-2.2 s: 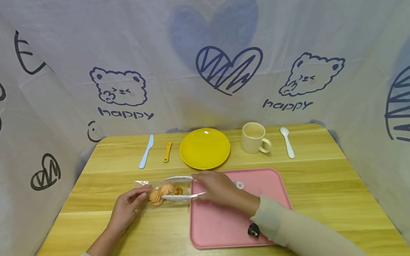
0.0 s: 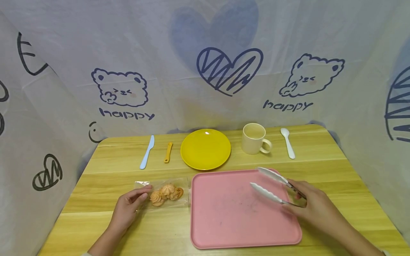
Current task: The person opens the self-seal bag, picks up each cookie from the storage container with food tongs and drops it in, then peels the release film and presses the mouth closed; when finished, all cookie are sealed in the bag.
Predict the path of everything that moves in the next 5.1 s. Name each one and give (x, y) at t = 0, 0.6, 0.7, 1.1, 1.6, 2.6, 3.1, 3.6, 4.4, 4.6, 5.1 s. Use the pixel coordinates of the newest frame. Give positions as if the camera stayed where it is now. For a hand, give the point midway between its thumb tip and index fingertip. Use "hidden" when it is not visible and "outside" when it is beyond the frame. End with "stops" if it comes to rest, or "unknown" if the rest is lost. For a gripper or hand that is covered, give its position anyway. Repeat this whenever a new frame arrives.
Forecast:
white-tipped food tongs: (290, 195) (322, 197) (327, 197) (338, 198) (339, 202) stops
left hand: (152, 187) (152, 187) (152, 187) (152, 187) (152, 188) (153, 189) (170, 174) (187, 174) (185, 176) stops
right hand: (277, 188) (314, 186) (318, 186) (328, 186) (329, 185) (282, 172) (219, 176) (190, 174) (188, 175) (186, 176) (184, 178)

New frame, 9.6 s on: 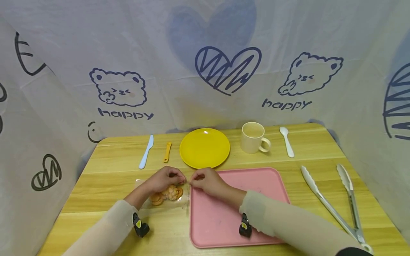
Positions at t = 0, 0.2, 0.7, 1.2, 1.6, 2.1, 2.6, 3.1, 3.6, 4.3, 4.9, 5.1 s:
thin release film strip: (189, 196) (189, 196) (189, 197) (188, 199) (189, 201) (189, 208) (190, 211) (192, 211) (205, 226) (286, 208) (306, 200) (306, 201)
right hand: (189, 180) (190, 181) (192, 186) (195, 187) (196, 194) (199, 203) (202, 209) (206, 209) (217, 205) (285, 185) (295, 176) (292, 171)

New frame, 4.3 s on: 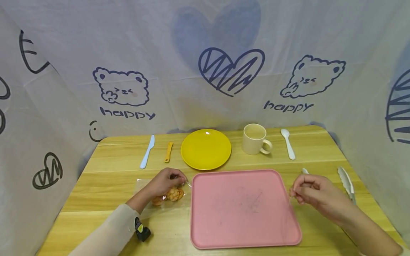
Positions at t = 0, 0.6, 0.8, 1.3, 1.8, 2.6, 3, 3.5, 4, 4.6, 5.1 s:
clear self-seal bag with cookies: (166, 195) (166, 195) (166, 195) (166, 195) (166, 195) (166, 195) (167, 195) (166, 195) (167, 195) (166, 195) (170, 184)
thin release film strip: (288, 210) (308, 202) stops
right hand: (287, 187) (296, 178) (293, 173) (290, 171) (286, 169) (227, 191) (194, 200) (175, 203) (167, 206) (173, 197) (181, 181)

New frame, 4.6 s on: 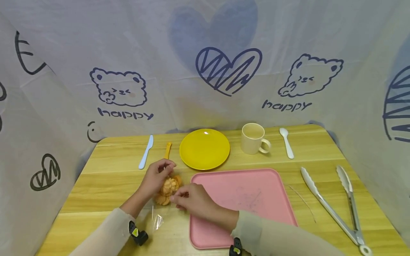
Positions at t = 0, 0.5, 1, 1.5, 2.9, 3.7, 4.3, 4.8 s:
clear self-seal bag with cookies: (164, 195) (168, 185) (168, 183) (173, 186) stops
left hand: (175, 164) (155, 154) (144, 159) (151, 164) (147, 168) (147, 168) (150, 169) (167, 172)
right hand: (172, 197) (179, 181) (181, 174) (181, 173) (185, 160) (187, 169) (185, 172) (172, 175)

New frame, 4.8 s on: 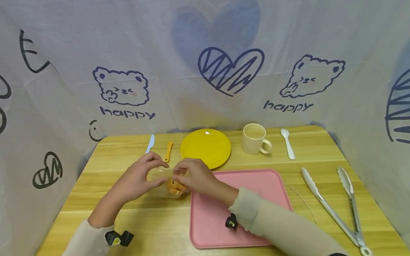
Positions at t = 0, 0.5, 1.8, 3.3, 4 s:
clear self-seal bag with cookies: (173, 184) (173, 184) (170, 191) (171, 209) (171, 209)
left hand: (168, 171) (168, 175) (151, 177) (168, 190) unknown
right hand: (173, 174) (176, 174) (182, 175) (182, 198) unknown

